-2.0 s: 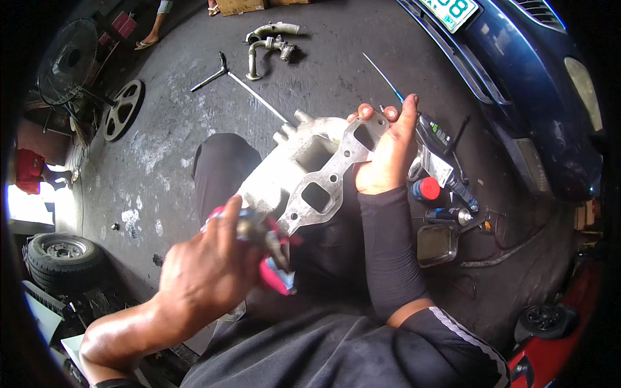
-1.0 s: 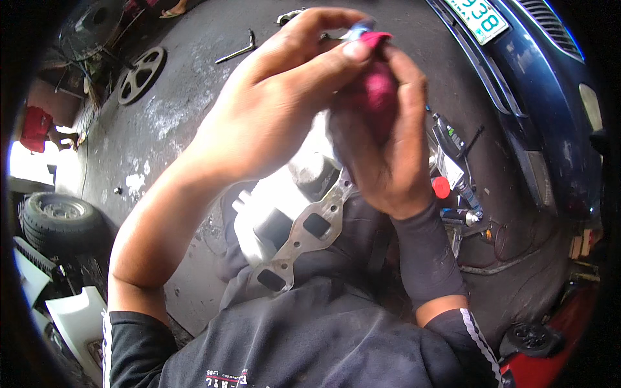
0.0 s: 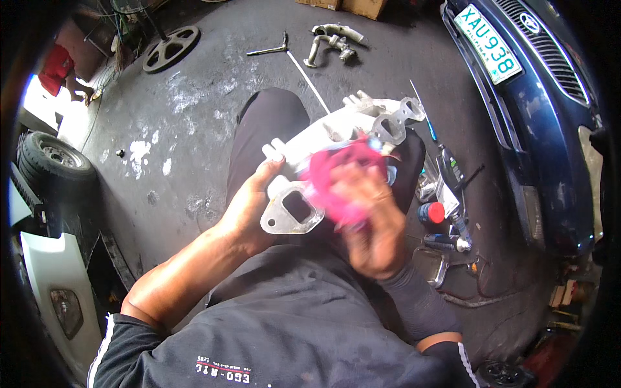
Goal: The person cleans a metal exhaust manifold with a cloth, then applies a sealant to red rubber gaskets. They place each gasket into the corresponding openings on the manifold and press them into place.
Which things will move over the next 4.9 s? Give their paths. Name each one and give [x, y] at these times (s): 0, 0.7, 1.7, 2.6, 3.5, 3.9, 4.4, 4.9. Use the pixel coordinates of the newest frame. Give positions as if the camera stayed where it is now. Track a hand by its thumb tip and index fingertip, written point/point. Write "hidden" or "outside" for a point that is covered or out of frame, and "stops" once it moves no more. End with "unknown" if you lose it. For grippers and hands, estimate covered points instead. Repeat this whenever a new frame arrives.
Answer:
silver metal manifold: [325, 147] [327, 149] [334, 150] [325, 156] [337, 153] [337, 154] [330, 144] [313, 154]
pink and grey cleaning cloth: [344, 179] [370, 174] [396, 148] [366, 156] [403, 137] [441, 151] [426, 125] [474, 160]
left hand: [278, 150]/[309, 165] [270, 150]/[296, 161] [278, 138]/[294, 162] [272, 148]/[291, 168] [277, 141]/[296, 165] [274, 147]/[291, 172] [261, 150]/[276, 169] [221, 157]/[236, 178]
right hand: [341, 218]/[340, 179] [388, 180]/[391, 154] [413, 163]/[399, 137] [393, 162]/[362, 139] [420, 156]/[401, 121] [462, 145]/[450, 123] [428, 121]/[427, 111] [493, 151]/[486, 144]

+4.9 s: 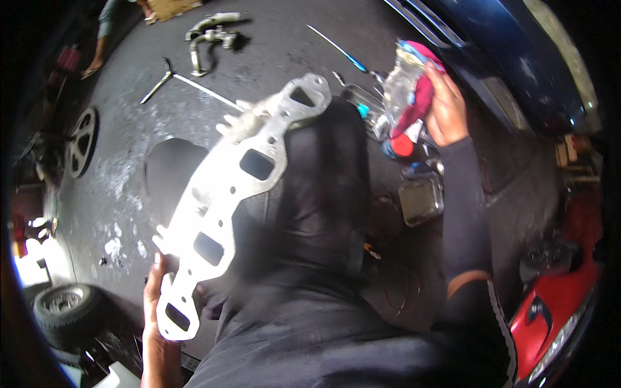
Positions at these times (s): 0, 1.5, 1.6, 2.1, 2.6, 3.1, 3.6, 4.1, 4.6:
silver metal manifold: [228, 189] [240, 196] stops
pink and grey cleaning cloth: [410, 89] [180, 119] [130, 91] [211, 38] [198, 29] [336, 56] [356, 150] stops
white sealant tube: hidden hidden hidden hidden hidden hidden hidden [377, 117] [270, 33]
left hand: [155, 253]/[182, 253] [163, 220]/[164, 198] [143, 153]/[120, 113] [248, 85]/[232, 26] [173, 6]/[203, 23] [139, 102]/[152, 103] [144, 203]/[164, 199] [144, 137]/[163, 134] [284, 48]/[267, 31]
right hand: [432, 64]/[418, 58] [232, 47]/[191, 73] [218, 18]/[161, 45] [237, 3]/[195, 35] outside/[181, 38] [319, 72]/[337, 64] [368, 127]/[387, 130] [378, 117]/[373, 120] [304, 51]/[304, 51]

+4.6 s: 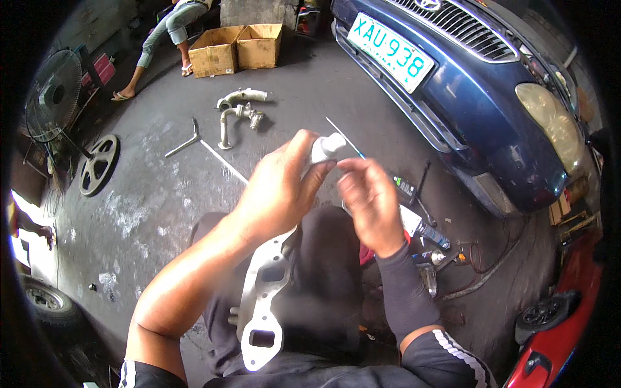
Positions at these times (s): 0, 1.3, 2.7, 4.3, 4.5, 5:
white sealant tube: [317, 153] [275, 201] [271, 194] stops
small white tube cap: [335, 143] [307, 223] [343, 214] hidden hidden hidden
left hand: [328, 170]/[315, 150] [275, 216]/[259, 211] [287, 173]/[292, 181] [276, 170]/[290, 188] [276, 170]/[289, 181] [275, 168]/[290, 182]
right hand: [342, 175]/[339, 171] [309, 216]/[291, 192] [341, 206]/[324, 179] [325, 174]/[298, 180] [327, 169]/[303, 175] [337, 168]/[314, 175]

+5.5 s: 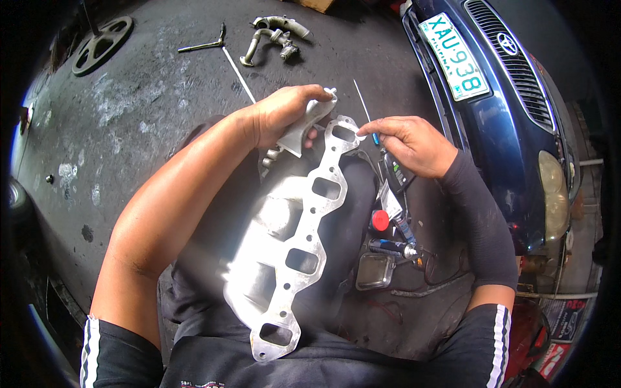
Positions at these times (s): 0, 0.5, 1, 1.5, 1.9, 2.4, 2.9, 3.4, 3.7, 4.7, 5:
right hand: [389, 139]/[365, 131] [378, 126]/[352, 123] [369, 121]/[347, 118] [388, 130]/[363, 131] [363, 124]/[343, 122] [359, 139]/[332, 134] [366, 139]/[341, 137] [390, 144]/[359, 139] [389, 147]/[361, 141] [359, 202]/[316, 171] [355, 217]/[309, 189]

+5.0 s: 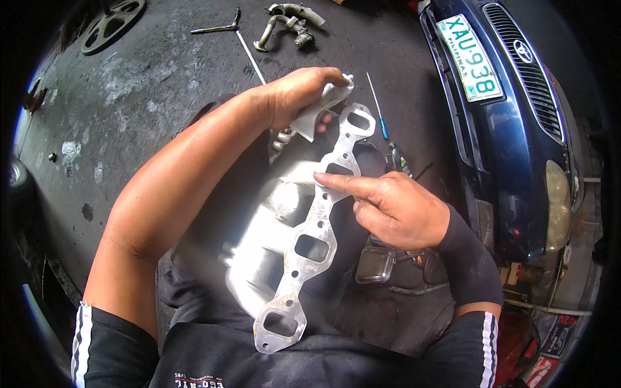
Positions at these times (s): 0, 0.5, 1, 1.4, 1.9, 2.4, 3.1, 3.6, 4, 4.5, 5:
white sealant tube: [320, 107] [321, 106] [321, 107] [320, 108] [320, 107] [318, 106] [319, 107] [318, 106] [318, 105] [346, 93] [343, 92]
small white tube cap: hidden hidden hidden hidden hidden hidden hidden hidden hidden [399, 121] [393, 140]
left hand: [345, 83]/[347, 101] [344, 81]/[346, 102] [345, 79]/[346, 102] [343, 80]/[345, 103] [343, 80]/[346, 106] [344, 87]/[346, 101] [345, 79]/[344, 103] [342, 78]/[344, 100] [338, 84]/[345, 97] [360, 100]/[342, 105] [355, 97]/[335, 109]
right hand: [367, 206]/[322, 175] [373, 188]/[328, 167] [395, 204]/[352, 187] [372, 190]/[328, 178] [400, 181]/[360, 168] [393, 174]/[355, 160] [398, 202]/[361, 170] [376, 234]/[350, 188] [390, 213]/[362, 173] [402, 110]/[380, 90] [390, 124]/[360, 100]

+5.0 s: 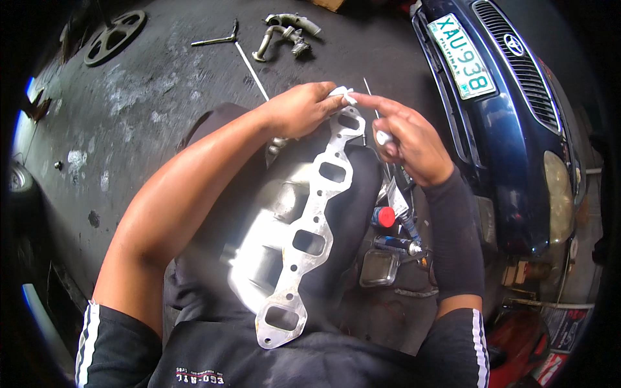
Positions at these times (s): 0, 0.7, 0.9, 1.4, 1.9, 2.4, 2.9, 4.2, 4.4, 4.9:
white sealant tube: [336, 96] [318, 108] [318, 109] [317, 109] [317, 111] [316, 111] [315, 110] [334, 95] stops
left hand: [347, 100]/[330, 113] [348, 93]/[333, 107] [347, 91]/[334, 104] [348, 92]/[336, 102] [348, 92]/[337, 100] [348, 93]/[336, 100] [344, 93]/[333, 101] [348, 101]/[330, 108] [350, 99]/[333, 106] [350, 97]/[332, 103]
right hand: [379, 123]/[350, 102] [341, 275]/[304, 217] [342, 286]/[299, 231] [362, 241]/[308, 217] [382, 253]/[328, 228] [380, 275]/[333, 238] [349, 278]/[293, 251] [352, 247]/[301, 233] [343, 260]/[298, 248] [378, 269]/[323, 258]

